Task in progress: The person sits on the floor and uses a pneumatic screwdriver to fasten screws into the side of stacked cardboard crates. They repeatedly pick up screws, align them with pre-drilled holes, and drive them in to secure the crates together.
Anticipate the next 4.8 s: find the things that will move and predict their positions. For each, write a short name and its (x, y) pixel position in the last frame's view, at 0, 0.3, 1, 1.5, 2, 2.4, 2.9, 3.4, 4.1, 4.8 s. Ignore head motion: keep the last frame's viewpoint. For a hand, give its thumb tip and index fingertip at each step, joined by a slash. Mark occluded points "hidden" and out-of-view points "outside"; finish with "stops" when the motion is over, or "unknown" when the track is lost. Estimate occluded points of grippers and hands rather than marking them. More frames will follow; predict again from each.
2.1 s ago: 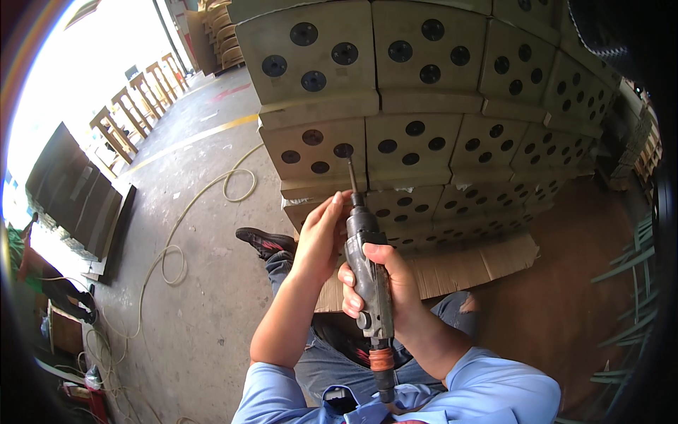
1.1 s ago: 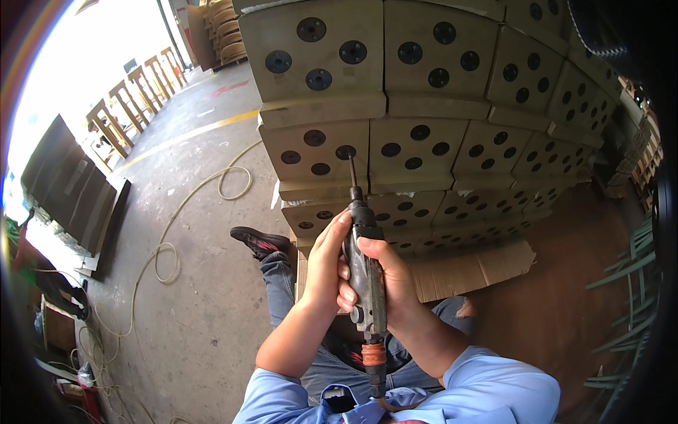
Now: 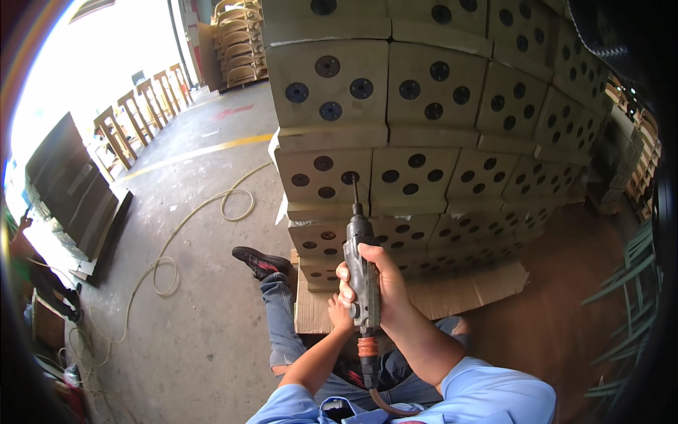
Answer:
grey pneumatic screwdriver with orange hose coupling: (362, 276) (366, 275) (425, 323) (424, 342) (426, 347) (422, 363) (420, 365) (418, 365) (390, 356) (384, 310)
handful of small dark screws: hidden hidden (360, 294) (360, 294) (360, 294) (353, 292) (346, 294) (339, 302) (348, 290) (358, 212)
left hand: (351, 302)/(343, 294) (358, 299)/(351, 291) (384, 337)/(385, 343) (419, 369)/(417, 367) (399, 365)/(397, 366) (361, 293)/(342, 294) (348, 294)/(342, 293) (336, 293)/(338, 295) (340, 279)/(348, 280) (354, 196)/(365, 196)
right hand: (365, 245)/(351, 258) (368, 244)/(357, 257) (442, 302)/(405, 302) (440, 326)/(407, 328) (437, 335)/(413, 339) (418, 365)/(416, 358) (416, 365)/(413, 359) (414, 367)/(412, 359) (387, 364)/(378, 343) (395, 279)/(371, 295)

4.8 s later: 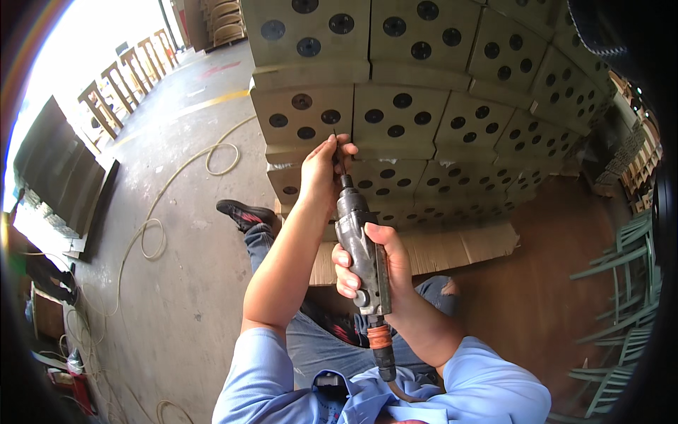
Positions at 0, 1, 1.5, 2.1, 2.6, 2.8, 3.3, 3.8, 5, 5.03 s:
grey pneumatic screwdriver with orange hose coupling: (363, 258) (345, 232) (341, 223) (363, 257) (368, 266) (369, 269) (354, 245) (338, 239) (359, 280) (362, 283)
handful of small dark screws: (337, 155) (320, 172) (315, 185) (310, 172) (304, 169) hidden hidden hidden hidden hidden
left hand: (332, 137)/(345, 138) (313, 154)/(324, 153) (311, 167)/(316, 164) (306, 157)/(309, 153) (299, 144)/(309, 153) (304, 143)/(310, 156) (326, 129)/(336, 140) (321, 128)/(333, 136) (318, 224)/(332, 228) (321, 232)/(338, 240)
right hand: (374, 223)/(348, 241) (350, 200)/(330, 213) (345, 191)/(327, 199) (361, 239)/(351, 251) (365, 260)/(352, 259) (366, 263)/(351, 258) (363, 217)/(336, 233) (340, 208)/(320, 228) (358, 269)/(344, 259) (360, 278)/(351, 262)

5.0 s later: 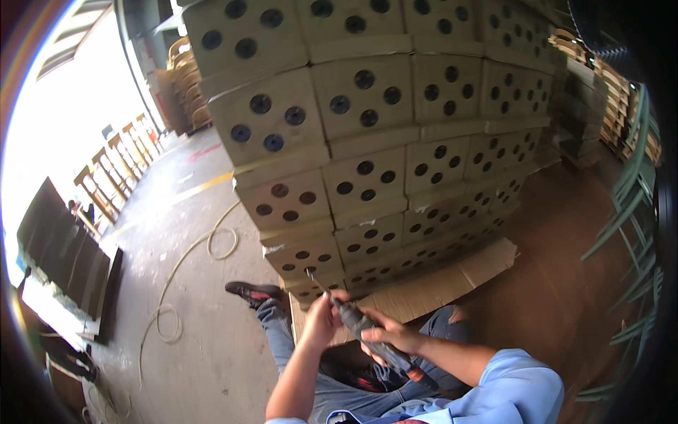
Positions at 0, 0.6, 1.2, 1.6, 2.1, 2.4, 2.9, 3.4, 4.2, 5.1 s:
grey pneumatic screwdriver with orange hose coupling: (369, 332) (403, 369) (394, 353) (409, 312) (494, 307) (534, 181) (491, 290) (282, 292) (403, 260) (480, 229)
handful of small dark screws: hidden hidden hidden hidden hidden (397, 358) (379, 357) (314, 376) (324, 298) (362, 240)
left hand: (322, 295)/(340, 299) (382, 348)/(380, 369) (369, 338)/(374, 356) (374, 302)/(398, 317) (409, 321)/(430, 345) (404, 349)/(408, 350) (380, 342)/(381, 345) (310, 361)/(312, 360) (313, 288)/(319, 285) (356, 221)/(362, 231)
right hand: (363, 329)/(354, 316) (447, 280)/(451, 278) (433, 278)/(436, 277) (407, 349)/(409, 309) (461, 328)/(465, 296) (558, 163)/(532, 158) (485, 304)/(475, 247) (277, 307)/(269, 267) (401, 269)/(397, 236) (479, 258)/(477, 220)

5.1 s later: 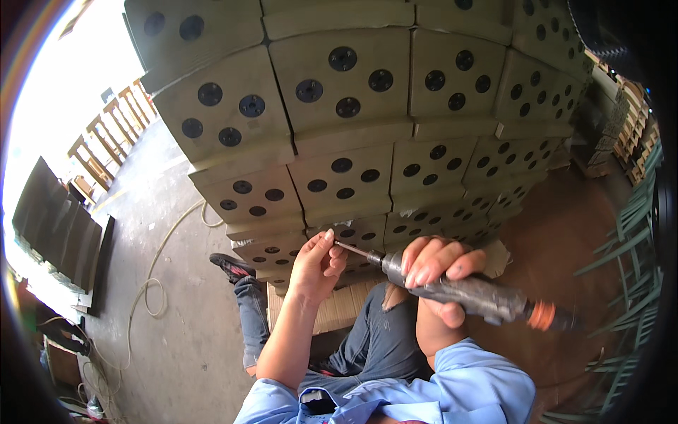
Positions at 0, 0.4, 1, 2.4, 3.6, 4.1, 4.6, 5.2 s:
grey pneumatic screwdriver with orange hose coupling: (458, 286) (443, 289) (425, 268) (415, 261) (482, 313) (485, 303) (475, 281) (469, 234)
handful of small dark screws: (331, 252) (358, 168) (365, 158) (345, 232) (341, 172) (351, 167) (383, 133) (371, 169)
left hand: (326, 230)/(331, 242) (353, 137)/(378, 141) (360, 127)/(381, 123) (336, 221)/(344, 211) (325, 150)/(336, 141) (341, 145)/(352, 134) (377, 105)/(393, 103) (367, 156)/(374, 144)
right hand: (448, 321)/(457, 274) (402, 312)/(441, 293) (377, 276)/(417, 256) (365, 248)/(411, 241) (452, 350)/(508, 306) (457, 340)/(505, 301) (424, 277)/(485, 265) (416, 223)/(480, 204)

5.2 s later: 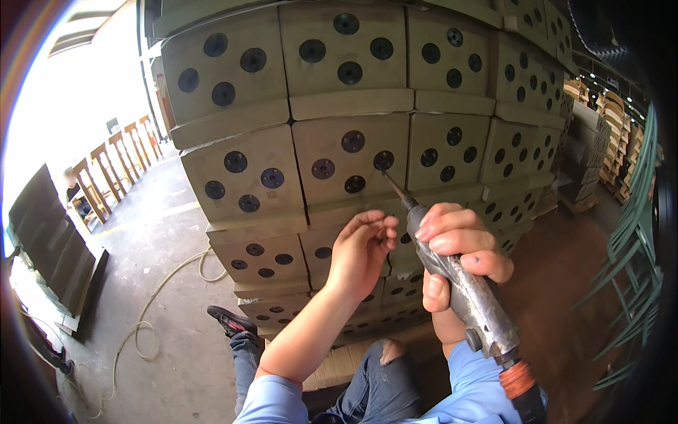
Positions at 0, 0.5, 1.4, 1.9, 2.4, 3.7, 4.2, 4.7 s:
grey pneumatic screwdriver with orange hose coupling: (464, 284) (455, 264) (490, 334) (468, 326) (439, 295) hidden (456, 318) (410, 336)
handful of small dark screws: (379, 235) (356, 279) (352, 225) (372, 179) (365, 154) hidden hidden hidden
left hand: (376, 223)/(382, 213) (353, 270)/(356, 263) (340, 213)/(349, 194) (363, 175)/(382, 178) (361, 164)/(380, 160) (298, 354)/(302, 353) (357, 351)/(353, 347) (360, 358)/(363, 351)
right hand: (423, 279)/(471, 262) (410, 242)/(451, 232) (480, 375)/(522, 322) (431, 338)/(488, 310) (389, 284)/(445, 260) unknown

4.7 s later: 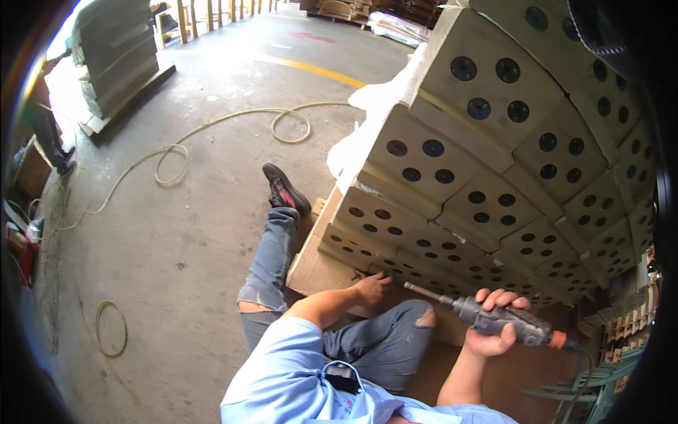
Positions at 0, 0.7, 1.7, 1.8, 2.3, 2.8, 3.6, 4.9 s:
grey pneumatic screwdriver with orange hose coupling: (501, 320) (429, 328) (430, 327) (430, 326) (431, 326) (430, 327) (432, 326) hidden
left hand: (376, 299)/(381, 294) (341, 295)/(345, 287) (361, 295)/(362, 291) (361, 295)/(363, 290) (357, 277)/(352, 274) (354, 279)/(352, 277) (328, 318)/(324, 315) (331, 270)/(334, 266)
right hand: (508, 328)/(517, 300) (427, 328)/(424, 317) stops

